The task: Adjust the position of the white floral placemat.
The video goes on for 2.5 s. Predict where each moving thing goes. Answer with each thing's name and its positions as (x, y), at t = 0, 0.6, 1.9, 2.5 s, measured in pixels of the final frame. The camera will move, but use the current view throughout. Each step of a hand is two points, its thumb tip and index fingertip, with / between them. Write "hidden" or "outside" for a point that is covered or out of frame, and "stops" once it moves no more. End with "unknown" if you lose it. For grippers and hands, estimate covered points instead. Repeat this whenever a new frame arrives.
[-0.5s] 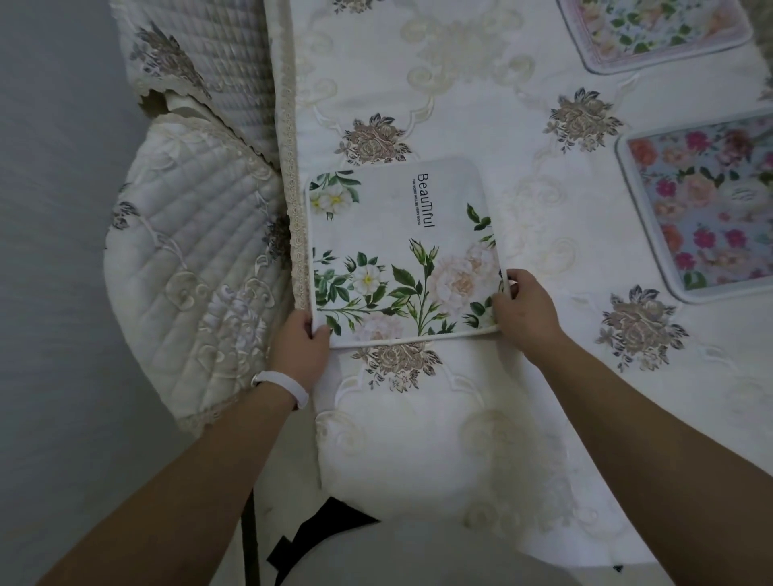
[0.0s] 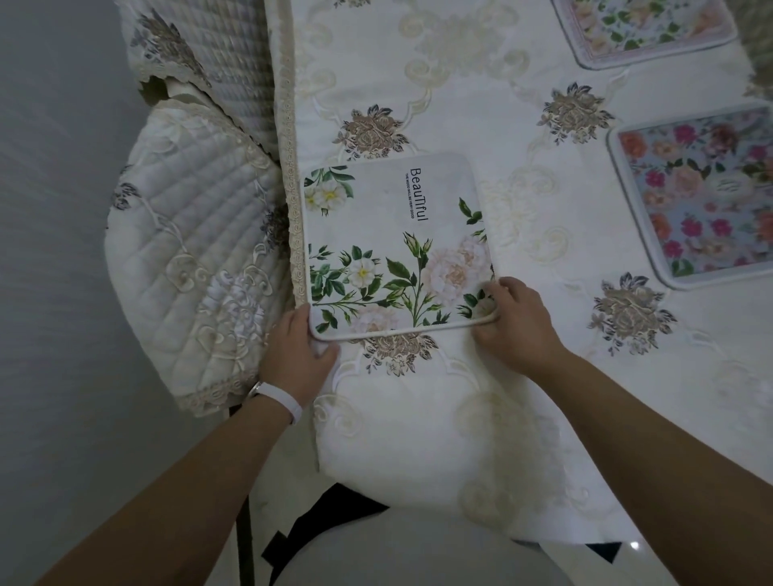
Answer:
left hand: (336, 346)/(316, 309) (334, 345)/(315, 318) (334, 349)/(319, 324) (352, 322)/(327, 289)
right hand: (479, 331)/(486, 291) (481, 326)/(483, 294) (478, 331)/(481, 303) (480, 302)/(486, 271)

